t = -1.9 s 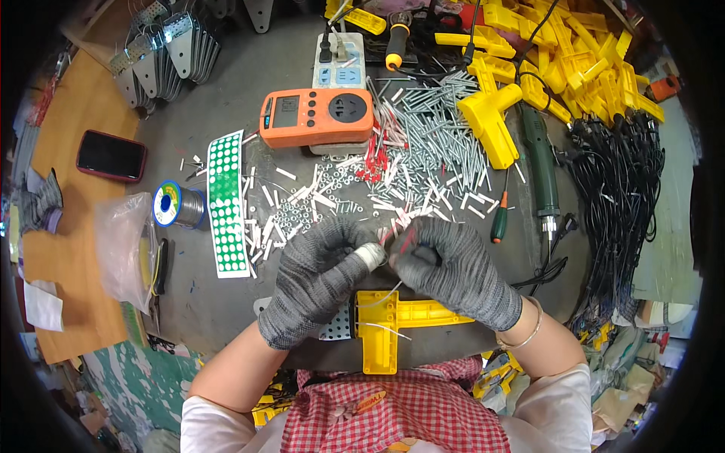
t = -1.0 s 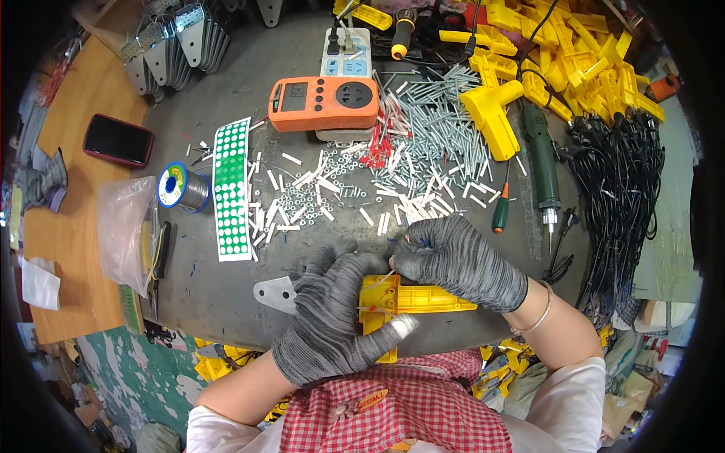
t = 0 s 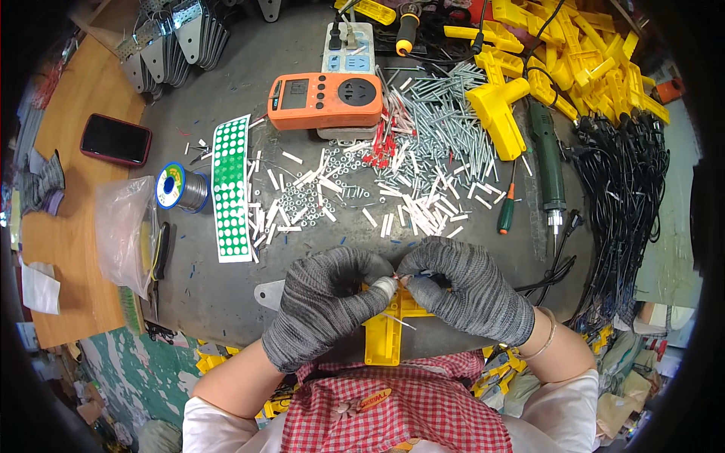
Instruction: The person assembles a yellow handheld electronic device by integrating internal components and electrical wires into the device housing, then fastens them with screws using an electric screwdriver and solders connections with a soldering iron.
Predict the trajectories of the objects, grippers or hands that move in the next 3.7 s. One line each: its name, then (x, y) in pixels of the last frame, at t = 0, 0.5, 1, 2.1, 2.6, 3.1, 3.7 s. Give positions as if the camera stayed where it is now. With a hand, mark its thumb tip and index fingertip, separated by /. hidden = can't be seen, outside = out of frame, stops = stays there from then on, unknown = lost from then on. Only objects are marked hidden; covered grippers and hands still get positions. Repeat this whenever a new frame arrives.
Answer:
yellow device housing with metal plate and wires: (387, 310) (388, 319) (388, 317) (390, 316) (393, 307) (388, 308) (403, 305)
black power cord: (551, 277) (551, 276) (549, 275) (557, 270) (567, 266) (563, 271) (558, 276)
left hand: (391, 287)/(389, 278) (390, 287)/(385, 278) (386, 289)/(383, 277) (388, 290)/(385, 280) (364, 344)/(388, 323) (335, 333)/(352, 317) (372, 329)/(393, 308)
right hand: (411, 286)/(404, 270) (417, 304)/(407, 272) (417, 308)/(409, 278) (411, 278)/(413, 263) (409, 259)/(413, 254) (409, 264)/(409, 255) (432, 286)/(430, 254)

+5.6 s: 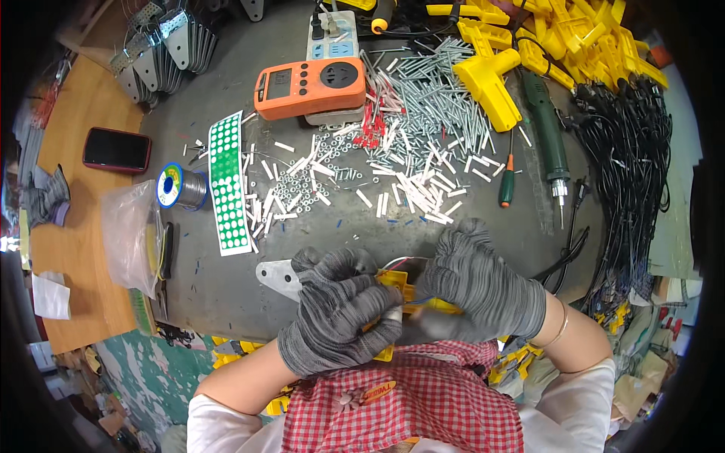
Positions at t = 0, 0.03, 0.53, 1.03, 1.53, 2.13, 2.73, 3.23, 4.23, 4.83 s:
yellow device housing with metal plate and wires: (399, 294) (402, 298) (392, 300) (371, 299) (371, 300) (379, 300) (373, 308) (355, 297) (380, 302) (380, 302)
black and yellow soldering iron: (383, 14) (383, 14) (383, 14) (383, 14) (383, 14) (383, 14) (383, 14) (383, 14) (402, 53) (451, 154)
black power cord: (563, 260) (564, 262) (565, 255) (575, 260) (567, 258) (562, 260) (562, 249) (551, 246) (504, 281) (504, 281)
left hand: (390, 318)/(397, 300) (389, 317)/(396, 300) (382, 323)/(375, 303) (367, 332)/(358, 313) (352, 310)/(351, 301) (355, 337)/(354, 323) (359, 363)/(340, 347) (340, 343)/(344, 325) (359, 192)/(357, 172) (380, 282)/(382, 263)
right hand: (426, 319)/(425, 300) (425, 322)/(424, 303) (428, 305)/(427, 279) (400, 369)/(390, 348) (405, 344)/(377, 334) (404, 356)/(379, 347) (380, 291)/(360, 275) (361, 343)/(348, 327) (377, 46)/(372, 12) (449, 105)/(442, 127)

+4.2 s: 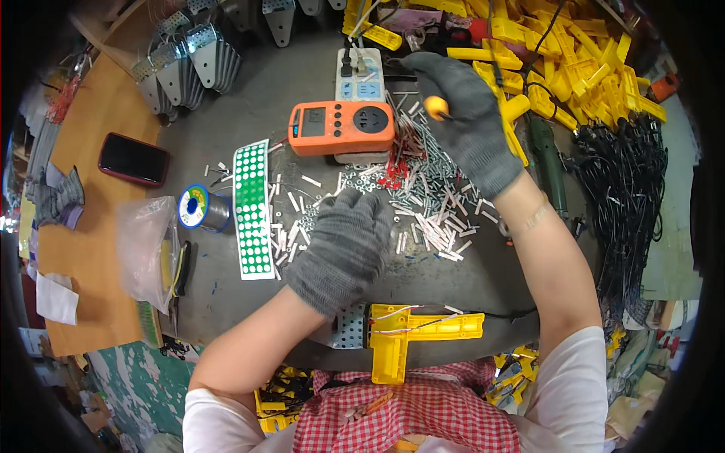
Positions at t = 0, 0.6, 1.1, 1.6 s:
black and yellow soldering iron: (435, 102) (471, 200) (453, 215) (455, 211)
left hand: (385, 229)/(385, 210) (402, 312)/(405, 296) (405, 315)/(409, 301) (393, 337)/(398, 324)
right hand: (414, 93)/(414, 61) (476, 158)/(465, 174) (453, 175)/(444, 189) (456, 174)/(446, 188)

